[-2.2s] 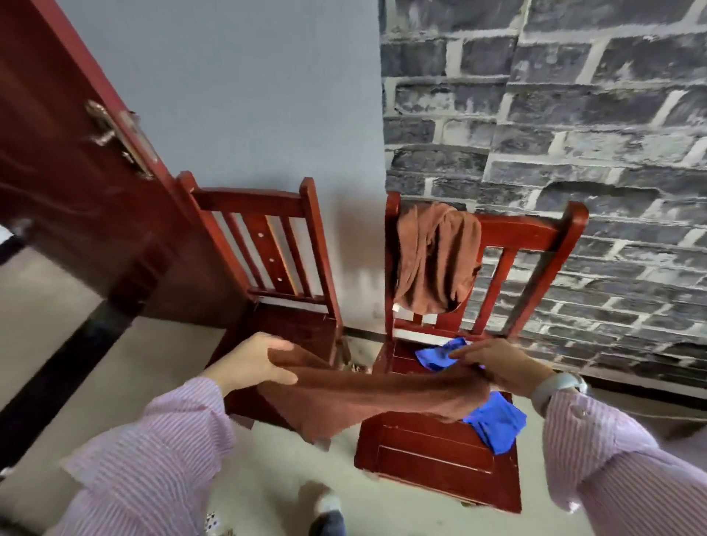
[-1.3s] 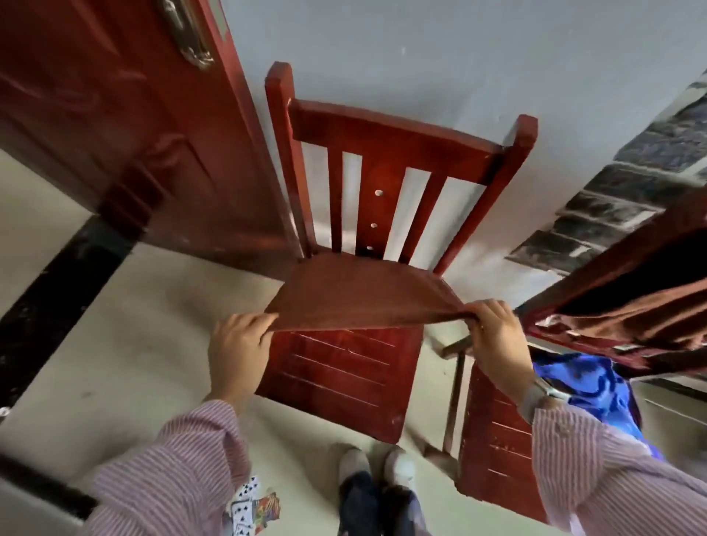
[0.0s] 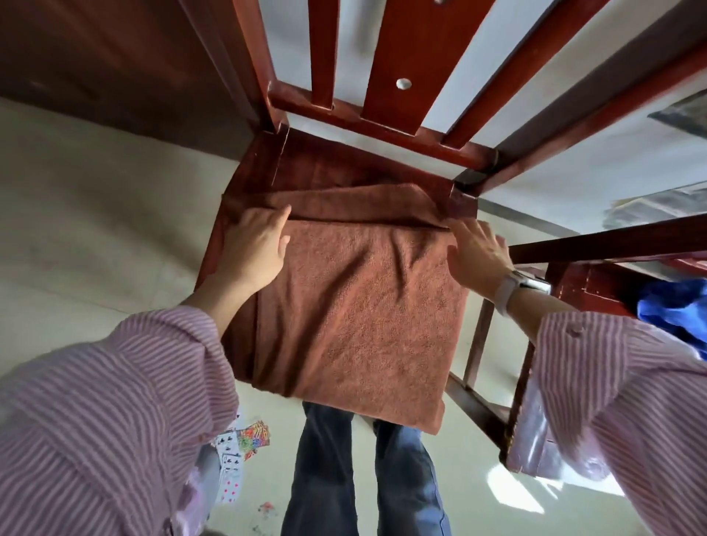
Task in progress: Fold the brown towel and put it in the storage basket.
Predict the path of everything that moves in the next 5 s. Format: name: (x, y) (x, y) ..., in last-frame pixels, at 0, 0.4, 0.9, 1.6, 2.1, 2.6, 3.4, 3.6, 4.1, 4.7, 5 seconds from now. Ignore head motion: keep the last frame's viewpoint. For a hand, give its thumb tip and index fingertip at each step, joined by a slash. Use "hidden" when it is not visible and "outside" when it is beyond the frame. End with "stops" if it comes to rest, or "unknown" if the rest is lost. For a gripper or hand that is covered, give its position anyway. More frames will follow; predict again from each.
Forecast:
brown towel: (356, 309) (343, 307) (343, 303) (340, 306) (385, 363) outside hidden hidden hidden (345, 327) (343, 308)
left hand: (283, 236)/(283, 208) (250, 241)/(253, 242) (237, 230)/(234, 224) (239, 215)/(240, 206) (201, 249)/(206, 239) unknown
right hand: (455, 248)/(444, 218) (461, 257)/(455, 255) (408, 201)/(406, 202) (466, 212)/(466, 209) (617, 262)/(616, 253) outside unknown

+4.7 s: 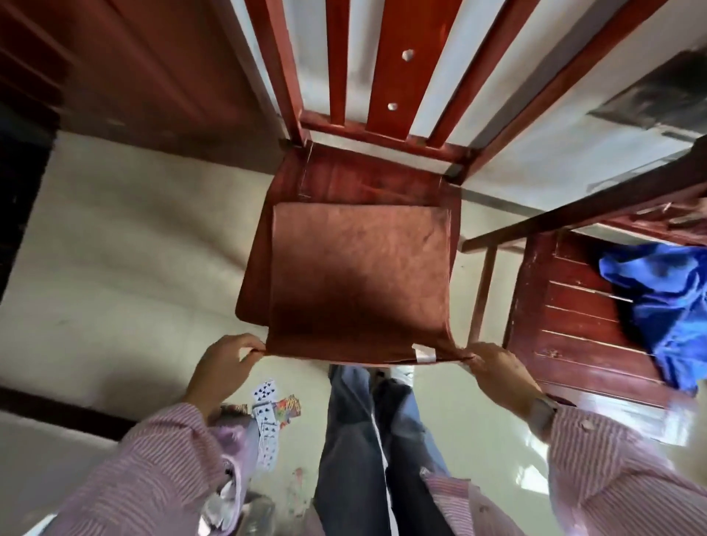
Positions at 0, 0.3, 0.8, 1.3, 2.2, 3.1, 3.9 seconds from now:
brown towel: (360, 282) (358, 264) (361, 250) (365, 245) (367, 252) (361, 251) (359, 247)
left hand: (257, 352)/(265, 348) (258, 270)/(262, 264) (274, 204)/(275, 198) (323, 221)/(323, 204) (339, 256)/(337, 227) (372, 285)/(377, 260) (371, 285)/(375, 264)
right hand: (469, 355)/(458, 350) (464, 276)/(462, 273) (449, 204)/(449, 202) (424, 222)/(423, 205) (419, 247)/(423, 224) (450, 259)/(455, 258) (443, 250)/(441, 246)

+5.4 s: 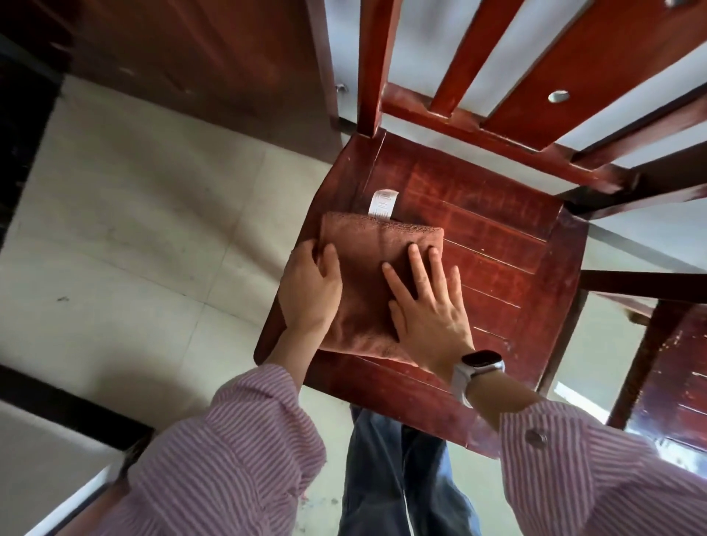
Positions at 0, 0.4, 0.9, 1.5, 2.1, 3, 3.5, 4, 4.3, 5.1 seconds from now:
brown towel: (373, 285) (371, 285) (392, 277) (439, 259) (440, 263) outside hidden hidden hidden outside
left hand: (326, 242)/(314, 239) (327, 216)/(316, 208) (372, 288)/(367, 261) (407, 265)/(394, 218) (387, 218)/(377, 204) outside unknown
right hand: (393, 303)/(390, 269) (385, 306)/(389, 266) (430, 310)/(449, 310) (451, 301)/(467, 265) (488, 275)/(488, 282) outside unknown

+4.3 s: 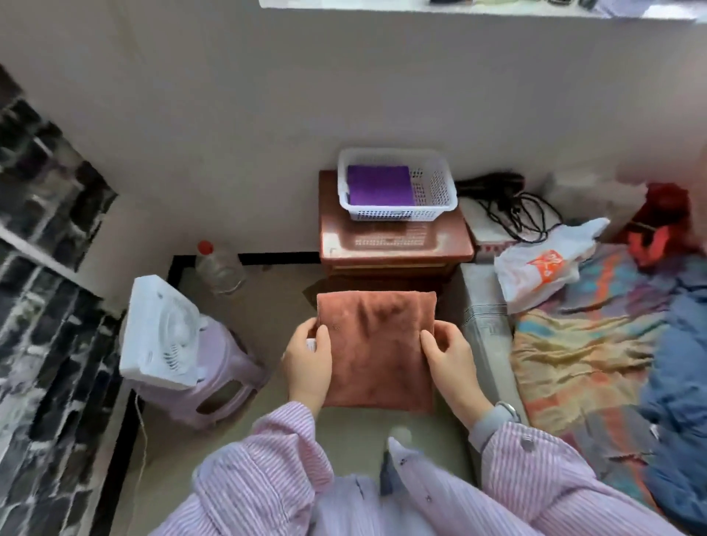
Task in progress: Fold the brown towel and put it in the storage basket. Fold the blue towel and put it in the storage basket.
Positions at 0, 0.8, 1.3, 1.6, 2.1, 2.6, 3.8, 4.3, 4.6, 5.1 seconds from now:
brown towel: (376, 348) (384, 166) (385, 171) (381, 179) (386, 172) (383, 153) hidden hidden hidden hidden
left hand: (320, 325)/(316, 316) (352, 165)/(348, 167) (374, 170)/(368, 165) (372, 181)/(367, 173) (372, 178)/(368, 172) (289, 196)/(282, 192) outside outside outside outside
right hand: (421, 328)/(421, 323) (409, 167)/(409, 168) (412, 167)/(415, 161) (385, 186)/(383, 178) (396, 166)/(390, 166) (327, 176)/(315, 173) outside outside outside outside

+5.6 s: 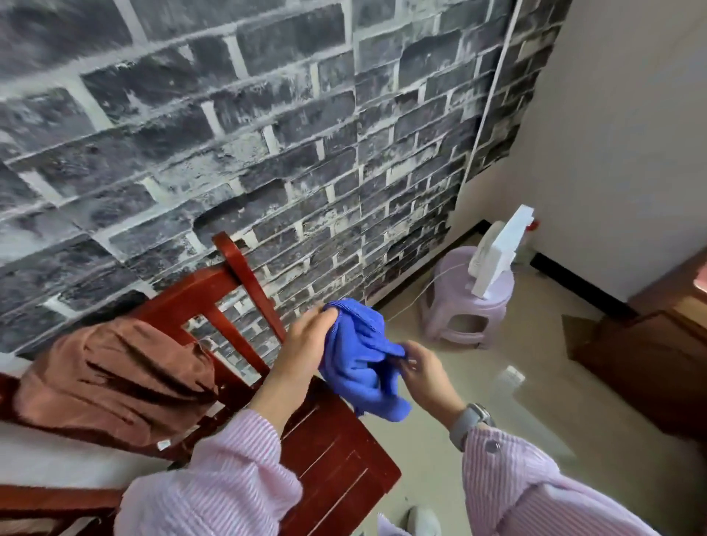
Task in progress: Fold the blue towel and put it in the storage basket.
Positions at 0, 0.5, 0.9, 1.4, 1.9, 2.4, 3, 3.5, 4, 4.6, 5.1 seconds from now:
blue towel: (362, 359) (422, 356) (408, 325) (457, 368) (405, 354) (356, 360) (358, 348) (375, 356) (348, 379) (273, 392) (272, 461)
left hand: (337, 311)/(354, 314) (391, 305)/(390, 317) (381, 253)/(379, 255) (425, 308)/(433, 289) (389, 284)/(410, 277) (281, 304)/(301, 288) (231, 354)/(244, 319) (243, 342)/(259, 334) (241, 387)/(249, 369) (135, 405)/(147, 395) outside
right hand: (394, 365)/(385, 359) (416, 292)/(393, 290) (468, 303)/(458, 297) (438, 285)/(438, 286) (418, 343)/(414, 321) (394, 317)/(398, 319) (477, 261)/(467, 259) (492, 258)/(488, 251) (458, 313)/(440, 300) (374, 317)/(370, 314) (384, 442)/(380, 442)

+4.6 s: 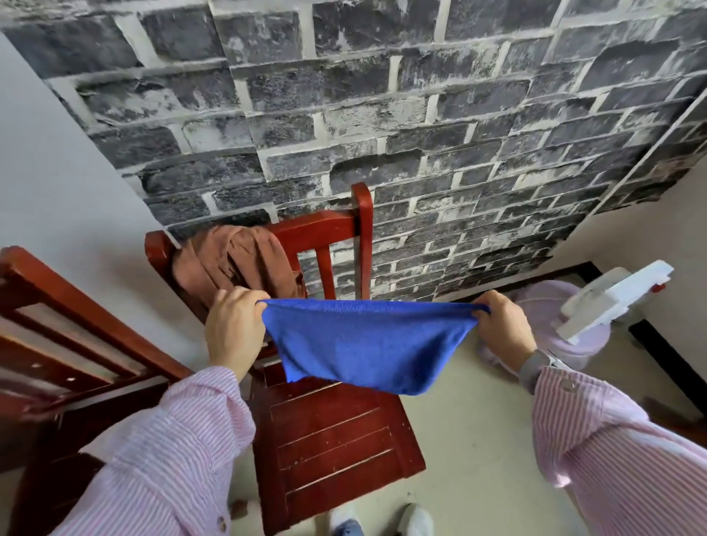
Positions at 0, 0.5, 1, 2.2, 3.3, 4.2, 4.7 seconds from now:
blue towel: (367, 340) (333, 402) (343, 442) (341, 439) (343, 442) (361, 460) (342, 417)
left hand: (253, 303)/(262, 300) (243, 455)/(252, 447) (270, 531)/(280, 522) (288, 435)/(291, 436) (288, 411)/(288, 407) (262, 456)/(271, 452) (229, 427)/(242, 413)
right hand: (478, 312)/(473, 308) (433, 432)/(430, 430) (434, 518)/(420, 516) (395, 411)/(395, 413) (406, 395)/(405, 394) (456, 409)/(452, 407) (458, 380)/(454, 380)

